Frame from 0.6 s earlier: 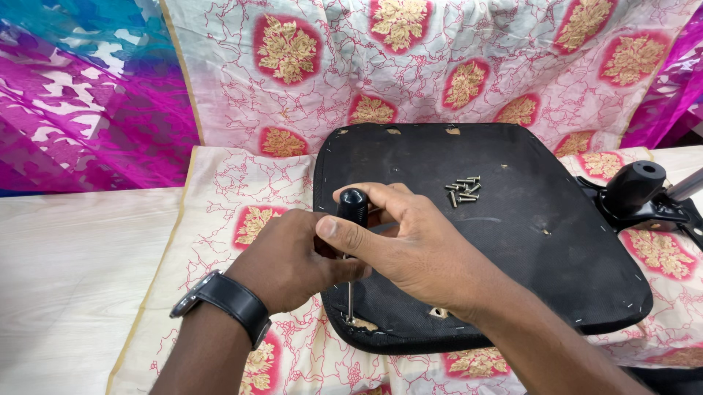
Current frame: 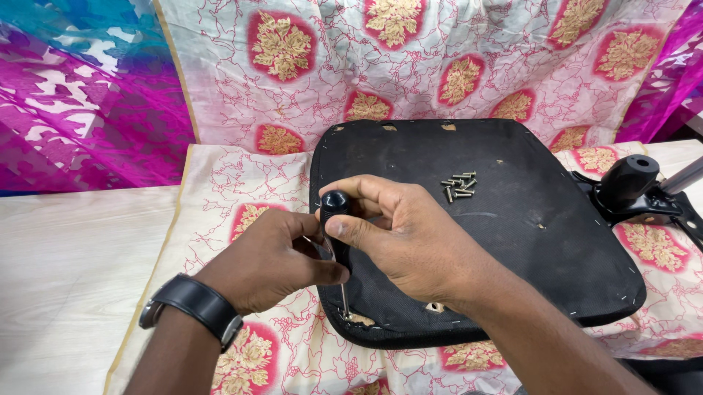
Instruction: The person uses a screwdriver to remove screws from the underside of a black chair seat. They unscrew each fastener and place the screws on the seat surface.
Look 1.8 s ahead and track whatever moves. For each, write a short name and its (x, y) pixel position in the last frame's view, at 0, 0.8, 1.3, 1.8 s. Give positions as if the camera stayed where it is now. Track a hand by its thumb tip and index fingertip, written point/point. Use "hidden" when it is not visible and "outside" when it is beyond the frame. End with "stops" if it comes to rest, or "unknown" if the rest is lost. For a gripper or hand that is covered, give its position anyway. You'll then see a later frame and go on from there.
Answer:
black-handled screwdriver: (337, 248) (348, 252) (339, 247) (351, 257)
left hand: (341, 272)/(329, 267) (357, 276)/(328, 274) (343, 279)/(335, 273) (365, 287)/(326, 277)
right hand: (331, 228)/(320, 204) (329, 224)/(335, 209) (343, 220)/(327, 205) (328, 230)/(332, 215)

